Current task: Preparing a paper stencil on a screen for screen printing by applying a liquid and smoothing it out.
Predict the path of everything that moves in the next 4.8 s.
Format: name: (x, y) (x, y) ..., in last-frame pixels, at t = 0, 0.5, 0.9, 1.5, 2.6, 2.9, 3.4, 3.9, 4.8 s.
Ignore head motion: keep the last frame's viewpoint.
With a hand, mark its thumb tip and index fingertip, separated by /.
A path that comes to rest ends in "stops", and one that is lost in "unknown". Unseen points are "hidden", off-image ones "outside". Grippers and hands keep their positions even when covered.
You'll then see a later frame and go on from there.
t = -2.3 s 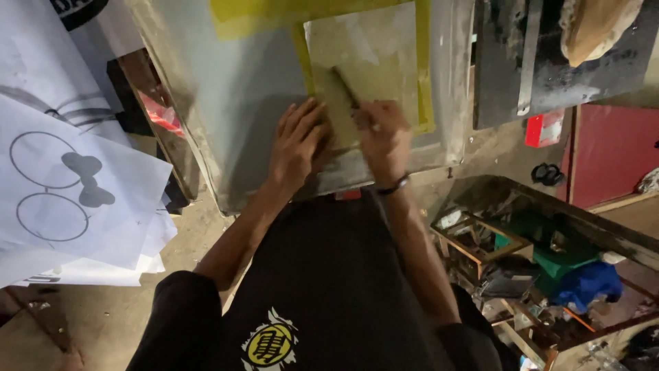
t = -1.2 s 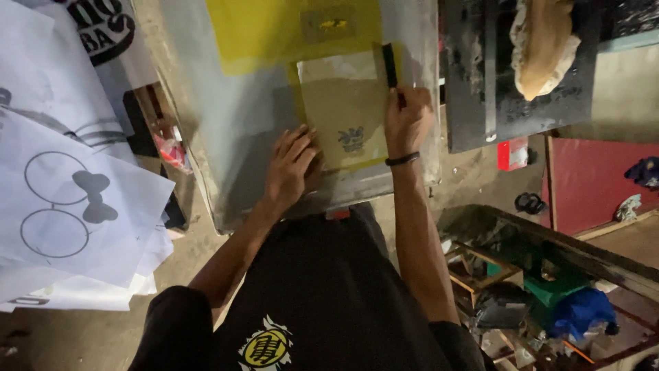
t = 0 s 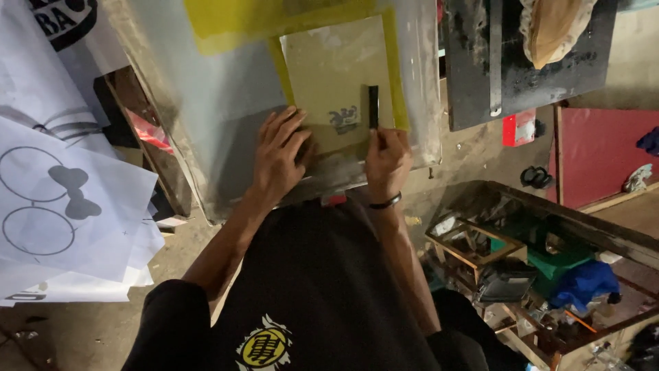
flat black scraper strip: (374, 125) (371, 129) (386, 131) (356, 112) (364, 137) (356, 123) (362, 135) (364, 136) (358, 126)
left hand: (316, 144)/(308, 135) (317, 140)/(308, 135) (317, 140)/(309, 132) (310, 93)/(307, 79) (303, 75)/(300, 72) stops
right hand: (376, 132)/(377, 133) (374, 136)/(375, 136) (386, 134)/(390, 133) (366, 113)/(364, 111) (363, 141)/(358, 143) (362, 122)/(350, 124) (363, 134)/(356, 136) (368, 154)/(357, 139) (359, 134)/(352, 130)

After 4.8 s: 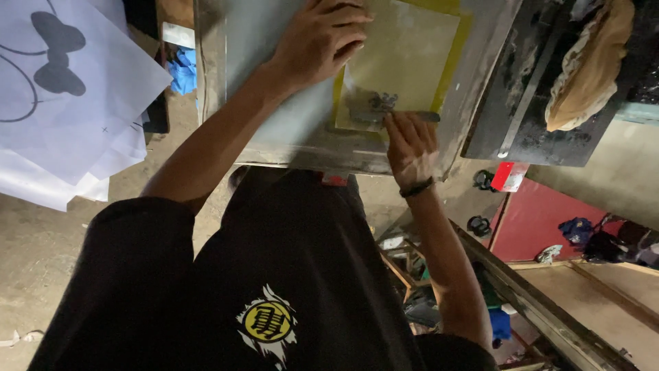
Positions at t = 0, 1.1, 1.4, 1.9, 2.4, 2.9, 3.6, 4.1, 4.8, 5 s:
flat black scraper strip: (395, 116) (385, 110) (380, 119) (379, 137) (411, 146) (393, 127) (386, 126) (391, 132) (396, 125) (416, 115)
left hand: (361, 43)/(363, 36) (358, 44)/(361, 39) (358, 43)/(362, 39) (360, 42)/(363, 41) (352, 109)/(354, 92) (332, 97)/(351, 99) (346, 106)/(347, 101) (352, 109)/(345, 101) (350, 103)/(341, 101) (346, 103)/(342, 100)
right hand: (393, 124)/(386, 119) (384, 113)/(375, 107) (382, 125)/(371, 117) (378, 142)/(368, 137) (411, 149)/(413, 144) (393, 134)/(394, 133) (386, 133)/(384, 135) (393, 142)/(391, 141) (401, 132)/(404, 126) (418, 122)/(422, 117)

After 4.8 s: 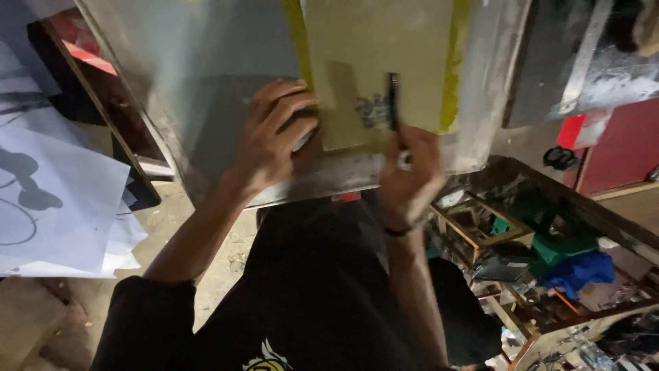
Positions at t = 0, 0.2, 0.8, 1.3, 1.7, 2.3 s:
flat black scraper strip: (394, 126) (416, 109) (505, 84) (615, 55) (642, 83) hidden
left hand: (325, 123)/(314, 126) (322, 125)/(314, 125) (359, 181)/(361, 167) (391, 42)/outside outside (633, 145)/outside
right hand: (403, 133)/(405, 125) (422, 118)/(424, 110) (510, 81)/(522, 73) (621, 38)/(630, 29) (646, 70)/(650, 57) outside

